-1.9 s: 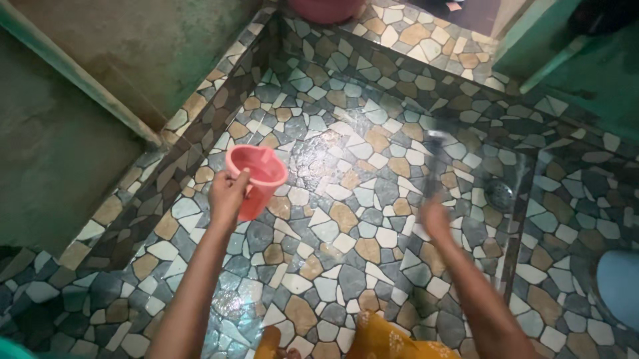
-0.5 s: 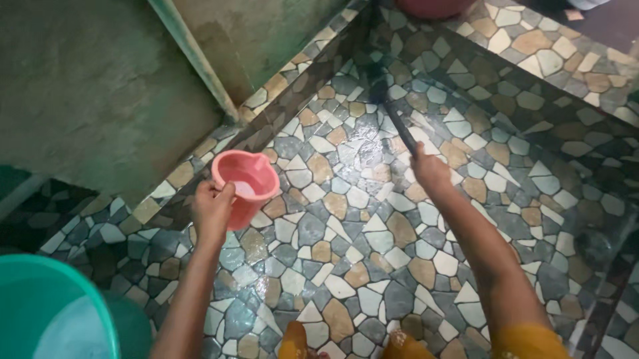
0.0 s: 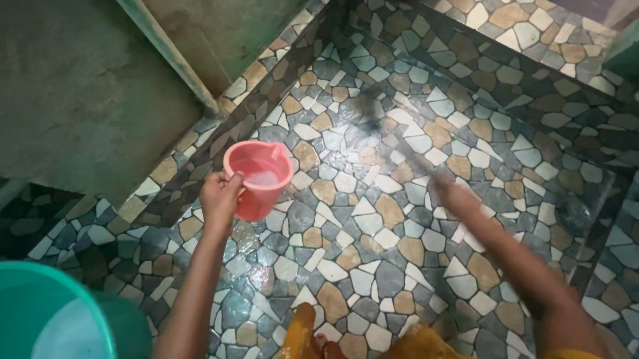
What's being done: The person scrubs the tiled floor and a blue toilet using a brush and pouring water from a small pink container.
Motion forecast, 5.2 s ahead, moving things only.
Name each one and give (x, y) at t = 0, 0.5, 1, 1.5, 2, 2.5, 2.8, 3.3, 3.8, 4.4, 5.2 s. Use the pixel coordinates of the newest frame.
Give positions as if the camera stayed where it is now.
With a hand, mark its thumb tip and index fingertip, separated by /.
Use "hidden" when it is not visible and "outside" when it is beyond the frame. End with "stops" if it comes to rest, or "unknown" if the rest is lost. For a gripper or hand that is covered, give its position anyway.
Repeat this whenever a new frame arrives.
small pink plastic mug: (258, 177) (310, 179) (364, 181) (385, 227) (380, 296) (404, 279) (385, 242) (332, 352) (373, 355) (394, 300) (367, 310)
long black scrub brush with blue and yellow bristles: (404, 148) (346, 244) (412, 236) (518, 252) (503, 303) (347, 290) (470, 289) (361, 286) (401, 244) (483, 206) (521, 278)
left hand: (240, 173)/(237, 176) (298, 172)/(292, 175) (355, 179)/(346, 184) (372, 240)/(366, 247) (370, 321)/(359, 320) (450, 308)/(434, 291) (406, 289)/(405, 284) outside outside outside/(394, 342) outside/(370, 349)
right hand: (431, 189)/(431, 180) (410, 268)/(404, 249) (455, 290)/(452, 282) (505, 317)/(503, 315) outside outside (480, 348)/(485, 353) (413, 350)/(414, 337) (422, 312)/(424, 305) (450, 260)/(455, 260) (491, 300)/(495, 296)

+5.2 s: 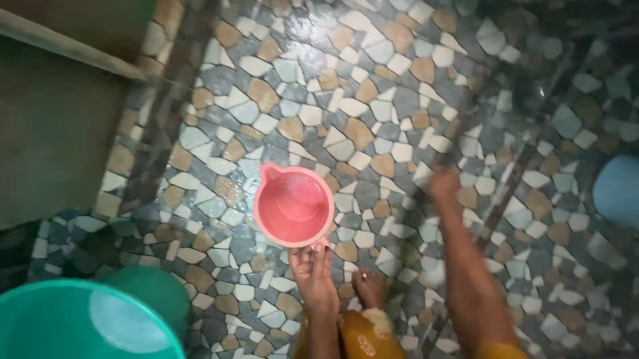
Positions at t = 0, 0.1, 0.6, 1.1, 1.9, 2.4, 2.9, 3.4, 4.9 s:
small pink plastic mug: (294, 206) (305, 206) (313, 215) (302, 226) (269, 238) (250, 242) (249, 243) (203, 252) outside
long black scrub brush with blue and yellow bristles: (462, 127) (388, 129) (474, 182) (328, 223) (355, 130) (266, 213) (281, 100) (233, 119) (163, 86)
left hand: (318, 246)/(304, 236) (328, 249)/(313, 238) (336, 255)/(319, 246) (329, 259)/(312, 252) (302, 267)/(286, 262) (282, 269)/(271, 266) (280, 272)/(268, 266) (242, 284)/(226, 281) outside
right hand: (435, 155)/(440, 150) (390, 188)/(396, 179) (455, 229)/(463, 230) (375, 256)/(380, 248) (383, 183)/(388, 183) (322, 214)/(322, 206) (314, 150)/(320, 143) (247, 165)/(251, 166) (180, 167)/(188, 163)

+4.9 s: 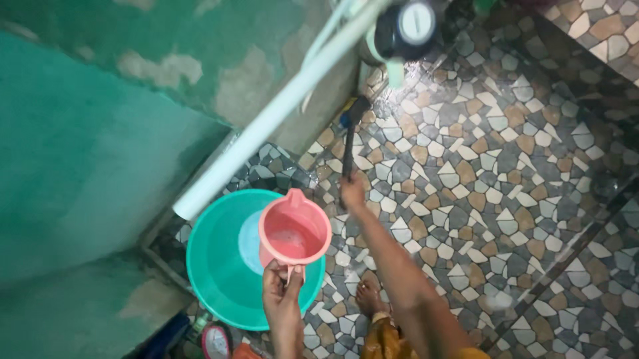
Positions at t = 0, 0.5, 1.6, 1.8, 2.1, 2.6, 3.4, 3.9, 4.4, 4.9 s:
small pink plastic mug: (295, 231) (333, 234) (352, 215) (349, 213) (347, 195) (344, 182) (350, 183) (365, 204) (439, 250) (509, 273)
long black scrub brush with blue and yellow bristles: (349, 148) (361, 174) (368, 166) (363, 168) (382, 141) (402, 107) (411, 78) (388, 211) (422, 302) (429, 349)
left hand: (297, 270)/(286, 258) (329, 269)/(322, 260) (340, 231)/(333, 221) (336, 227)/(333, 227) (362, 177)/(357, 178) (360, 164)/(354, 164) (335, 197)/(330, 196) (356, 217)/(350, 207) (434, 289)/(437, 286) (485, 285)/(486, 284)
right hand: (336, 185)/(337, 185) (341, 224)/(345, 215) (363, 204)/(368, 195) (363, 205)/(370, 187) (373, 181)/(374, 175) (394, 137)/(400, 127) (393, 123)/(399, 121) (375, 262)/(388, 252) (388, 322)/(398, 322) outside

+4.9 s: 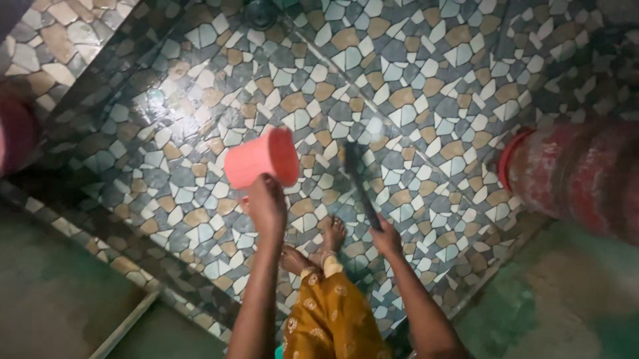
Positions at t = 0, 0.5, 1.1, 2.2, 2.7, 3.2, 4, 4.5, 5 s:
small pink plastic mug: (262, 161) (274, 160) (299, 136) (324, 98) (321, 99) (317, 99) (321, 105) (323, 111) (325, 111)
long black scrub brush with blue and yellow bristles: (362, 193) (356, 170) (435, 143) (418, 52) (395, 15) (358, 75) (373, 47) (384, 32) (378, 34)
left hand: (275, 185)/(275, 185) (267, 188)/(270, 190) (302, 157)/(298, 162) (333, 116)/(326, 113) (332, 119)/(323, 111) (328, 116)/(320, 109) (324, 118)/(320, 107) (335, 129)/(318, 115) (339, 128)/(328, 121)
right hand: (370, 227)/(376, 216) (351, 198)/(355, 196) (399, 158)/(412, 148) (393, 88)/(398, 83) (382, 41)/(381, 52) (351, 102)/(364, 94) (360, 71)/(364, 67) (373, 52)/(374, 48) (367, 48)/(371, 44)

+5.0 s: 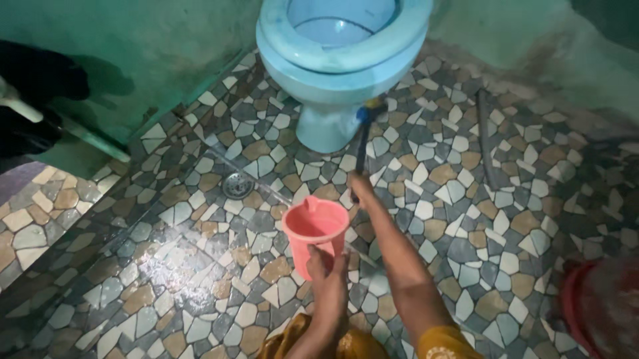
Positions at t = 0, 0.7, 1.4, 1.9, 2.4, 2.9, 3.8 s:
small pink plastic mug: (316, 233) (317, 232) (312, 227) (317, 218) (318, 216) (307, 228) (310, 252)
long black scrub brush with blue and yellow bristles: (361, 148) (369, 148) (359, 165) (359, 167) (354, 187) (372, 207) (339, 174)
left hand: (343, 253)/(324, 249) (342, 252)/(314, 243) (336, 249)/(310, 239) (340, 249)/(317, 237) (338, 249)/(316, 236) (336, 255)/(310, 241) (345, 269)/(314, 255)
right hand: (353, 163)/(357, 160) (360, 163)/(360, 161) (342, 187)/(352, 181) (341, 183)/(351, 180) (345, 192)/(351, 191) (367, 253)/(376, 253) (345, 199)/(355, 200)

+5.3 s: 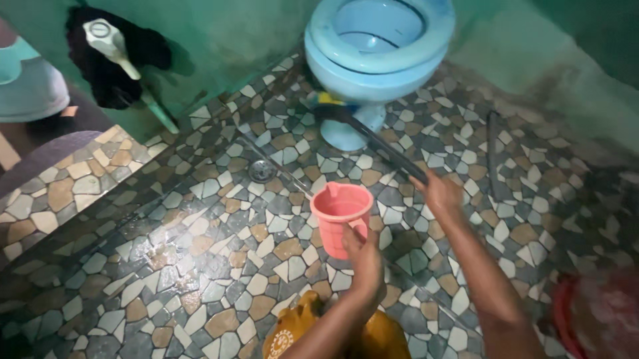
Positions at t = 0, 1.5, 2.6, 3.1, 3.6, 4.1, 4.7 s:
small pink plastic mug: (342, 216) (297, 200) (280, 192) (298, 188) (317, 185) (310, 184) (298, 185)
long black scrub brush with blue and yellow bristles: (377, 143) (364, 172) (348, 161) (392, 179) (422, 143) (408, 143) (374, 188)
left hand: (374, 230)/(346, 221) (323, 224)/(305, 211) (299, 216)/(287, 205) (311, 216)/(294, 203) (325, 218)/(309, 204) (321, 220)/(305, 207) (311, 216)/(292, 205)
right hand: (416, 182)/(435, 182) (365, 224)/(353, 245) (344, 224)/(331, 238) (385, 228)/(376, 223) (415, 180)/(408, 188) (394, 174)/(386, 192) (361, 225)/(362, 241)

